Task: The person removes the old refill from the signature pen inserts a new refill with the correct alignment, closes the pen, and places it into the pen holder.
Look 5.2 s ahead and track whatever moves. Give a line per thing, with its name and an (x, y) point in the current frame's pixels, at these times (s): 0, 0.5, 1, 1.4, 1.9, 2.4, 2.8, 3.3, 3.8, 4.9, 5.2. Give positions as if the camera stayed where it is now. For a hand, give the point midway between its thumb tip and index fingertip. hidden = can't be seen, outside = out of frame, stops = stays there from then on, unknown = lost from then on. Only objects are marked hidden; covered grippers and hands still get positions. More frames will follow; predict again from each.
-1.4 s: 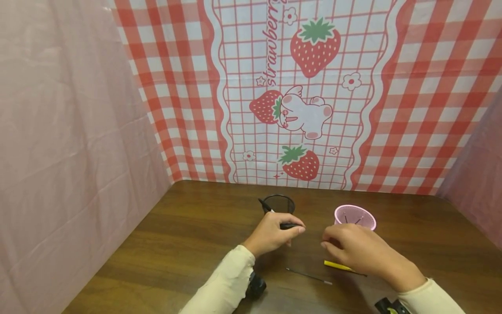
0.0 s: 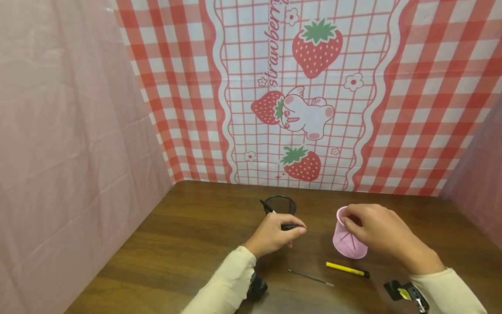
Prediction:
right hand: (344, 220) (348, 214) (354, 213) (352, 213) (353, 216) stops

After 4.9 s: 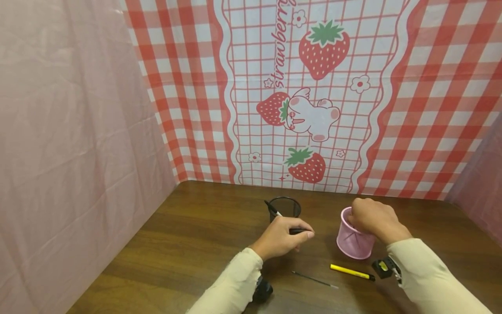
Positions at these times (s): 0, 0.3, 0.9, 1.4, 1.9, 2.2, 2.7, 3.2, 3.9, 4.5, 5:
thin pen refill: (356, 236) (356, 236) (357, 234) (358, 229) (358, 226) (361, 225) (360, 219) (361, 217) (363, 214) (362, 215) (355, 219)
right hand: (358, 220) (358, 220) (357, 219) (355, 215) (357, 211) (358, 211) (358, 203) (359, 199) (361, 200) (359, 206) (349, 216)

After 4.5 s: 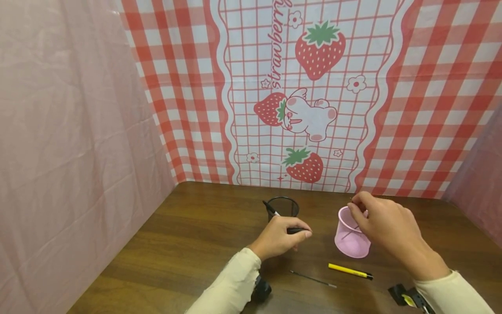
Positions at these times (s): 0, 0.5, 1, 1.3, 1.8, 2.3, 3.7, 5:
thin pen refill: (358, 214) (351, 218) (339, 232) (339, 234) (340, 235) (340, 237) (336, 238) (329, 242)
right hand: (356, 205) (346, 215) (334, 230) (333, 231) (332, 233) (332, 235) (328, 238) (323, 240)

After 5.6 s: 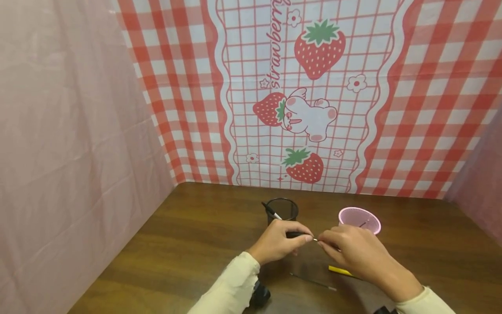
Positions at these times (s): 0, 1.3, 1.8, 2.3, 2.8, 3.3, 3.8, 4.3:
thin pen refill: (328, 244) (326, 244) (323, 243) (316, 234) stops
right hand: (322, 242) (321, 243) (319, 242) (326, 238) (328, 238) (326, 240) (325, 239) (332, 237)

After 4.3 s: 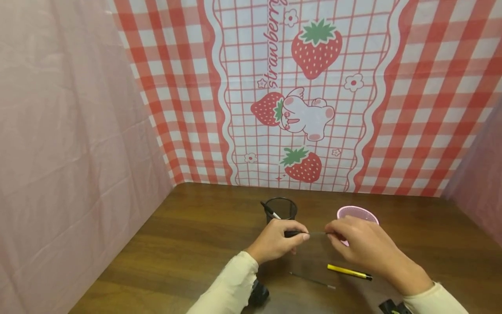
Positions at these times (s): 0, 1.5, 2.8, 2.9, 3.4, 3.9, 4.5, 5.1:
right hand: (331, 235) (320, 240) (324, 239) (324, 240) (325, 240) (324, 238) (327, 241) (329, 242)

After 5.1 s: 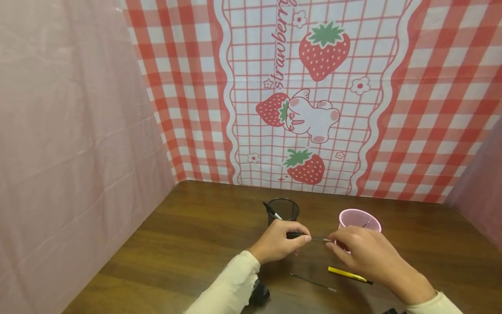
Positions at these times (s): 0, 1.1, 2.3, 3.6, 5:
yellow pen barrel: (350, 276) (350, 276) (350, 276) (339, 269) (339, 262)
right hand: (332, 245) (338, 263) (348, 272) (348, 278) (351, 266)

